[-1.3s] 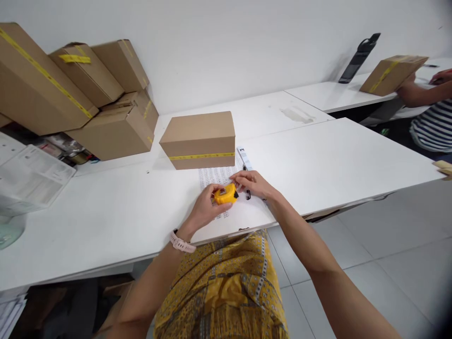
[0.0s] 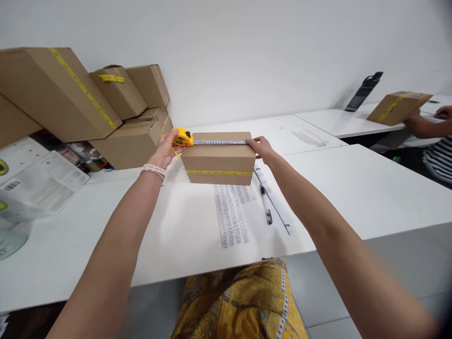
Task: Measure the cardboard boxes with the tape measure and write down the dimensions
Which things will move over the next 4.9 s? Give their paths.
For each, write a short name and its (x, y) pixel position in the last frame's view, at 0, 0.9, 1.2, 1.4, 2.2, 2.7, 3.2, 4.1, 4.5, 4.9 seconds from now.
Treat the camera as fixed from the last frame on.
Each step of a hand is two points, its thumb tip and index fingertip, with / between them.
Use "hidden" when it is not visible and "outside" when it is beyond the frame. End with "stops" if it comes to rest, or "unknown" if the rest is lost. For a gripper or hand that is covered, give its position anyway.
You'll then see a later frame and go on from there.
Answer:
yellow tape measure: (183, 138) (169, 142) (168, 139) (179, 175) (223, 177) (229, 183) (220, 179) (140, 187) (126, 223) (224, 297)
cardboard box with yellow tape stripe: (218, 156) (218, 156) (218, 156) (218, 156) (218, 156) (218, 156) (218, 156) (223, 168) (225, 192) (221, 179)
left hand: (179, 128)/(175, 133) (164, 128)/(164, 136) (162, 127)/(160, 131) (179, 175)/(183, 165) (223, 162)/(228, 168) (229, 166)/(235, 173) (228, 177)/(224, 173) (144, 181)/(151, 174) (144, 211)/(146, 194) (246, 297)/(231, 251)
right hand: (246, 142)/(253, 143) (246, 142)/(249, 148) (250, 140)/(254, 147) (253, 123)/(255, 133) (227, 129)/(228, 134) (225, 133)/(227, 138) (233, 114)/(231, 123) (259, 141)/(258, 141) (262, 164)/(269, 144) (259, 155)/(254, 145)

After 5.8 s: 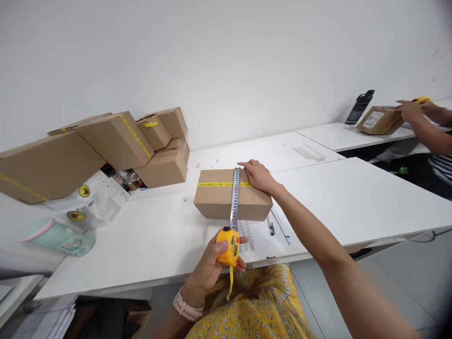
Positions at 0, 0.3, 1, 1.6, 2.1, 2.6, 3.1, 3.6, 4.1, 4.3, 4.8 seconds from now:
yellow tape measure: (228, 247) (236, 244) (238, 248) (235, 257) (219, 240) (214, 228) stops
cardboard box with yellow tape stripe: (232, 192) (232, 192) (232, 192) (232, 192) (232, 192) (235, 193) (233, 196) (234, 214) (227, 181) stops
black and white pen: (270, 225) (270, 225) (270, 225) (270, 225) (270, 225) (270, 225) (270, 225) (270, 225) (270, 225) (270, 225) (280, 210)
left hand: (229, 238)/(238, 237) (234, 233)/(244, 234) (246, 251)/(243, 234) (243, 273)/(231, 238) (221, 249)/(222, 228) (239, 174)/(229, 160) (241, 215)/(237, 178) (237, 247)/(249, 214) (234, 208)/(237, 189) (239, 206)/(238, 186) (227, 236)/(225, 222)
right hand: (248, 170)/(238, 164) (248, 173)/(235, 170) (244, 164)/(239, 160) (254, 236)/(250, 234) (263, 229)/(265, 220) (264, 228)/(265, 220) (261, 228)/(265, 223) unknown

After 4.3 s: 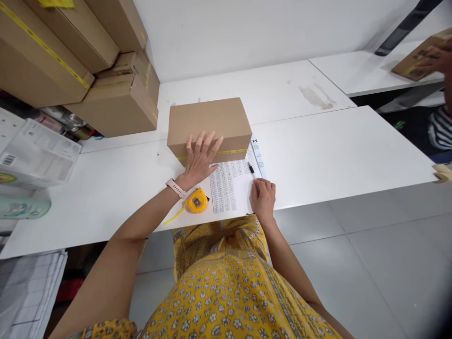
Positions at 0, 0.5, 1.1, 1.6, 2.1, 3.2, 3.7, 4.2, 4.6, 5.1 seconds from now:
black and white pen: (252, 171) (267, 171) (285, 173) (274, 168) (276, 167) stops
left hand: (221, 165)/(221, 140) (206, 195)/(204, 181) (259, 206)/(258, 183) stops
right hand: (255, 186)/(251, 182) (267, 187)/(267, 174) (284, 177)/(281, 171) (254, 167)/(258, 169) (253, 166)/(258, 170) (255, 167)/(261, 172) stops

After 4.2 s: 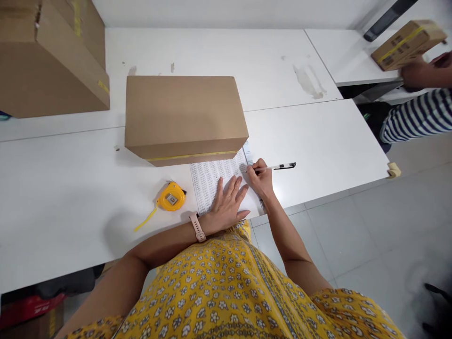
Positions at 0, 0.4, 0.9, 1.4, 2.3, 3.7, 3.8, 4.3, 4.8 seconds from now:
black and white pen: (271, 168) (271, 168) (271, 167) (272, 167) (273, 166) (278, 171) (267, 174) (247, 179) (241, 181)
right hand: (247, 166)/(254, 172) (248, 167)/(255, 172) (249, 166)/(255, 172) (248, 166)/(255, 172) (249, 166)/(256, 172) (255, 160)/(258, 165) (255, 159)/(254, 159) (248, 163)/(238, 156) (249, 165)/(238, 157)

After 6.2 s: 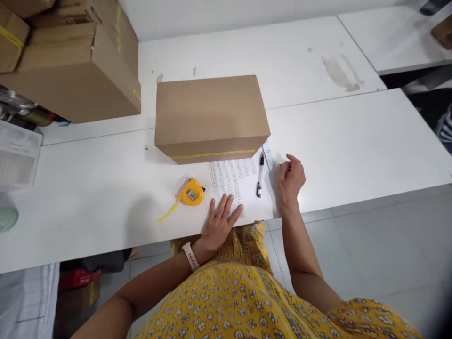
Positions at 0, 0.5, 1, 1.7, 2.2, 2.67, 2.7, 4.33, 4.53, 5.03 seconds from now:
yellow tape measure: (191, 193) (191, 193) (193, 188) (133, 112) (114, 99) (126, 105) (126, 105) (230, 198) (224, 197) (167, 170)
left hand: (227, 216)/(244, 204) (225, 215)/(237, 200) (202, 194)/(193, 177) (122, 105)/(143, 103) (105, 85)/(124, 89) (117, 89)/(138, 95) (117, 89)/(138, 95) (236, 203)/(238, 189) (229, 216)/(231, 192) (175, 171)/(163, 154)
right hand: (287, 162)/(285, 154) (291, 158)/(287, 147) (247, 173)/(243, 168) (284, 78)/(287, 96) (258, 83)/(266, 99) (253, 87)/(260, 98) (253, 87)/(260, 98) (211, 66)/(227, 68) (214, 30)/(226, 50) (273, 105)/(261, 103)

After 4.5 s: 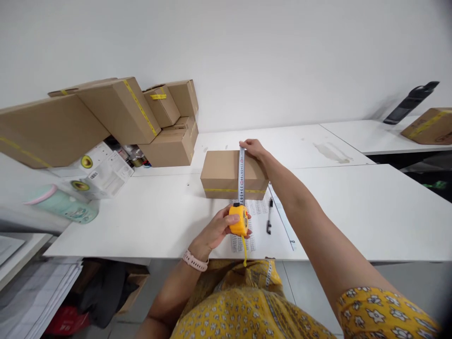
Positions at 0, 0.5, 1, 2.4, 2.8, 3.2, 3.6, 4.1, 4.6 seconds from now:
yellow tape measure: (238, 219) (205, 197) (194, 187) (248, 252) (248, 249) (249, 212) (249, 210) (247, 211) (196, 207)
left hand: (240, 219)/(243, 213) (210, 198)/(204, 188) (199, 189)/(195, 178) (254, 265)/(249, 240) (255, 262)/(250, 237) (255, 218)/(249, 200) (256, 216)/(250, 198) (254, 218)/(248, 200) (205, 218)/(195, 194)
right hand: (242, 139)/(246, 145) (273, 169)/(268, 168) (267, 156)/(271, 153) (262, 152)/(247, 147) (255, 154)/(246, 149) (258, 154)/(247, 149) (256, 157)/(247, 150) (258, 157)/(247, 150) (268, 165)/(266, 151)

